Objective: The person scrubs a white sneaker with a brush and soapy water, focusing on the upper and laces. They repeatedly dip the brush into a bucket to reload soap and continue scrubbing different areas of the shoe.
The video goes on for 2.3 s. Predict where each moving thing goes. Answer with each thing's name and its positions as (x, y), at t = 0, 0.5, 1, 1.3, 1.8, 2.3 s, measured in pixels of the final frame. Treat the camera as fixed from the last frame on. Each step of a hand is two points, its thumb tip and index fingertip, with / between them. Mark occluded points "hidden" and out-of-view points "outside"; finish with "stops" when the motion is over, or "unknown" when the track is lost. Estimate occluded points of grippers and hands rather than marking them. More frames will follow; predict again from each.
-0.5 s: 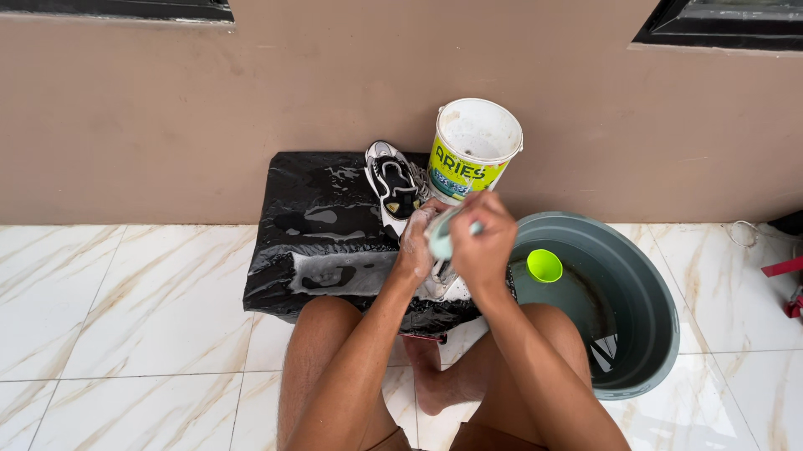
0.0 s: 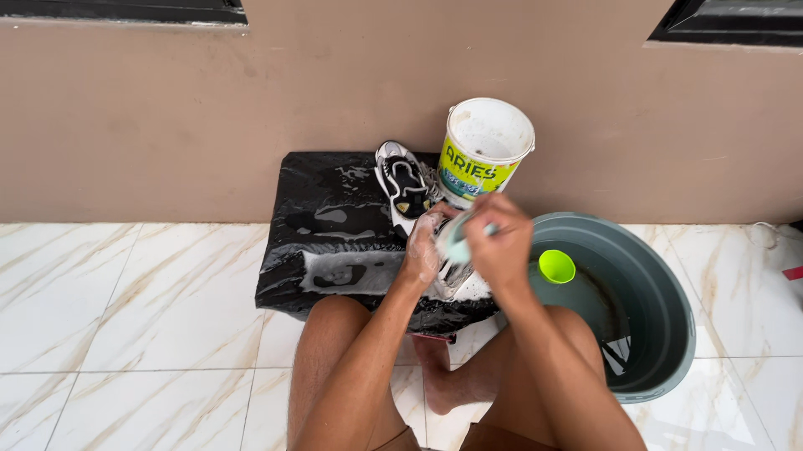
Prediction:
pale green scrub brush: (460, 241) (448, 261) (481, 235) (480, 233) (443, 274) (467, 252)
soapy white sneaker: (450, 266) (447, 271) (460, 263) (457, 260) (446, 248) (454, 258)
left hand: (441, 222)/(463, 220) (454, 221)/(476, 221) (450, 223)/(474, 220) (445, 219)/(469, 214) (438, 211)/(465, 212) (460, 207)/(495, 208)
right hand: (470, 216)/(471, 234) (462, 238)/(458, 259) (506, 215)/(497, 236) (504, 213)/(496, 232) (450, 259)/(450, 279) (472, 239)/(474, 261)

